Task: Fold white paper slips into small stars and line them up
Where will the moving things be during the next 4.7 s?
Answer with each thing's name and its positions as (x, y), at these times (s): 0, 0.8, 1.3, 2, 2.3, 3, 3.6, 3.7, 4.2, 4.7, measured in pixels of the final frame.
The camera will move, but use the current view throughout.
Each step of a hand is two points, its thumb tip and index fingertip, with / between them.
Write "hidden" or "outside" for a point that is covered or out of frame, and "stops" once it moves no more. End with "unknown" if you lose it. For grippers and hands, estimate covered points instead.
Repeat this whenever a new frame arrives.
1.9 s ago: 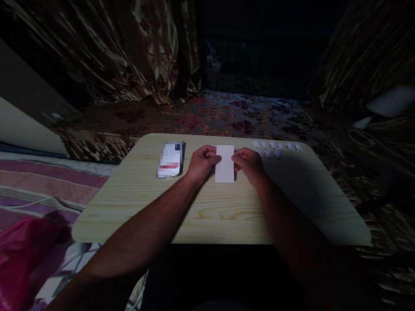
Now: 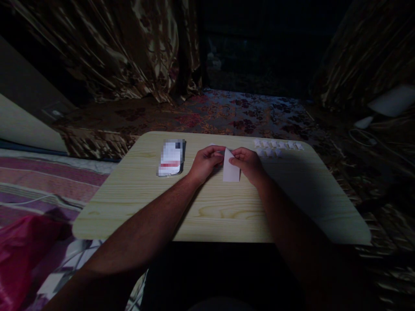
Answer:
left hand: (224, 159)/(226, 150) (227, 162)/(229, 155) (228, 160)/(226, 155) (228, 161)/(226, 155) (230, 162)/(228, 157) (230, 162)/(229, 158) (230, 162)/(228, 156) (230, 163)/(229, 155) (232, 167)/(231, 154) (232, 167)/(231, 154)

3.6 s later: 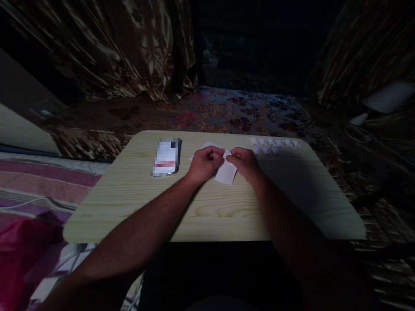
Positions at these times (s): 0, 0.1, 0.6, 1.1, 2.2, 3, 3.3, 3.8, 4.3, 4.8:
right hand: (226, 158)/(229, 160) (227, 157)/(229, 159) (229, 156)/(230, 158) (228, 156)/(230, 157) (228, 152)/(230, 157) (231, 151)/(231, 154) (231, 151)/(231, 153) (233, 151)/(233, 153) (235, 151)/(234, 153) (231, 152)/(232, 153)

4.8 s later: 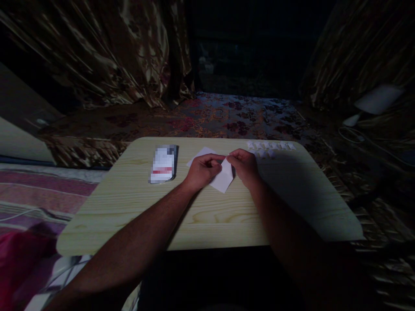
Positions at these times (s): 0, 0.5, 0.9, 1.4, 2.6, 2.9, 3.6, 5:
white paper slip: (224, 176) (222, 175) (221, 174) (220, 174) (216, 171) stops
left hand: (223, 168)/(226, 159) (223, 166)/(224, 159) (221, 165)/(222, 157) (219, 165)/(221, 156) (215, 163)/(216, 154) (215, 162)/(215, 153) (212, 160)/(212, 151) (215, 161)/(215, 153)
right hand: (227, 157)/(228, 159) (227, 158)/(227, 160) (226, 160)/(226, 162) (224, 161)/(225, 165) (223, 166)/(224, 168) stops

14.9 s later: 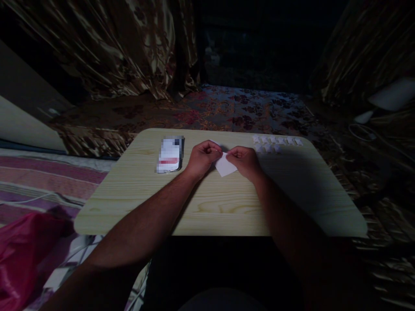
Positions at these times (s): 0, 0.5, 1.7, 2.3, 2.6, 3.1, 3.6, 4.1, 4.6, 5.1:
left hand: (224, 154)/(220, 151) (224, 154)/(220, 151) (226, 155)/(221, 152) (225, 155)/(222, 153) (226, 155)/(222, 153) (227, 156)/(223, 154) (226, 154)/(222, 153) (224, 152)/(220, 152) (224, 153)/(219, 153) (225, 156)/(218, 162)

